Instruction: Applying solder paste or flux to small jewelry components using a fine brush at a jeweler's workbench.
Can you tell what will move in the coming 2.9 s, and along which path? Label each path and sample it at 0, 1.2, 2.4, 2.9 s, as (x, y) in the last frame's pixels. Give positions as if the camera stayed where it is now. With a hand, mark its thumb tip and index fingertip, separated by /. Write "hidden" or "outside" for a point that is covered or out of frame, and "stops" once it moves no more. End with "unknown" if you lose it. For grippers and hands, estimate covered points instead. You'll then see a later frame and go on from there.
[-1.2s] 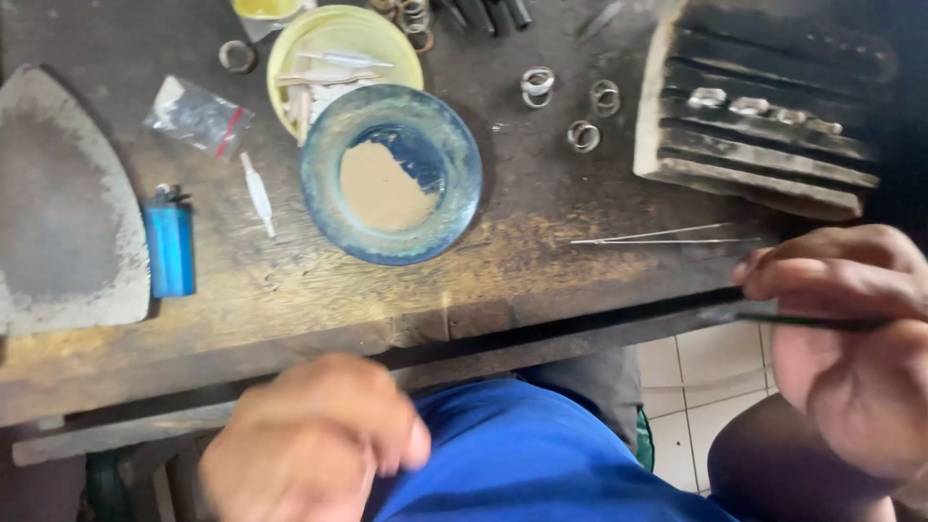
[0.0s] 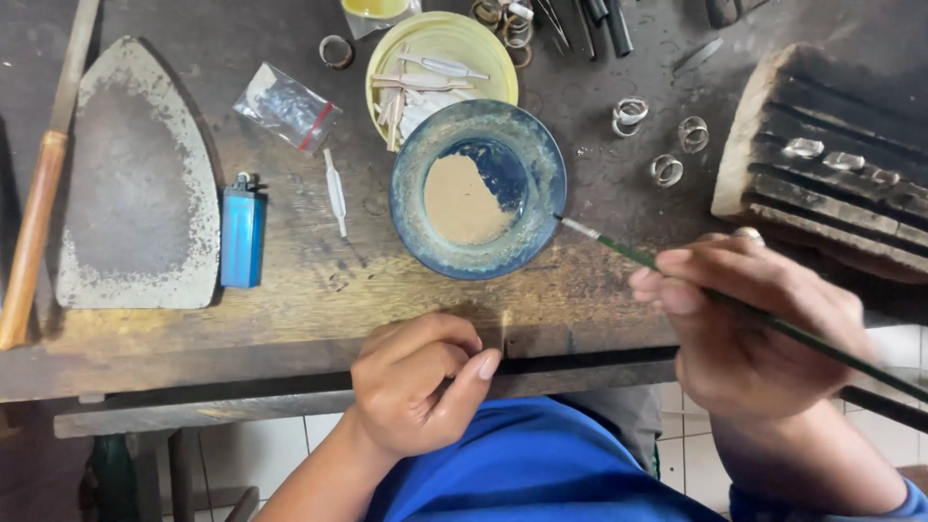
thin green paintbrush: (754, 313) (568, 202) stops
left hand: (490, 346)/(458, 381) (500, 349)/(460, 389) (489, 349)/(485, 322) (494, 348)/(497, 327)
right hand: (655, 268)/(658, 252) (660, 244)/(628, 210) (664, 375)/(671, 393) (664, 376)/(670, 392)

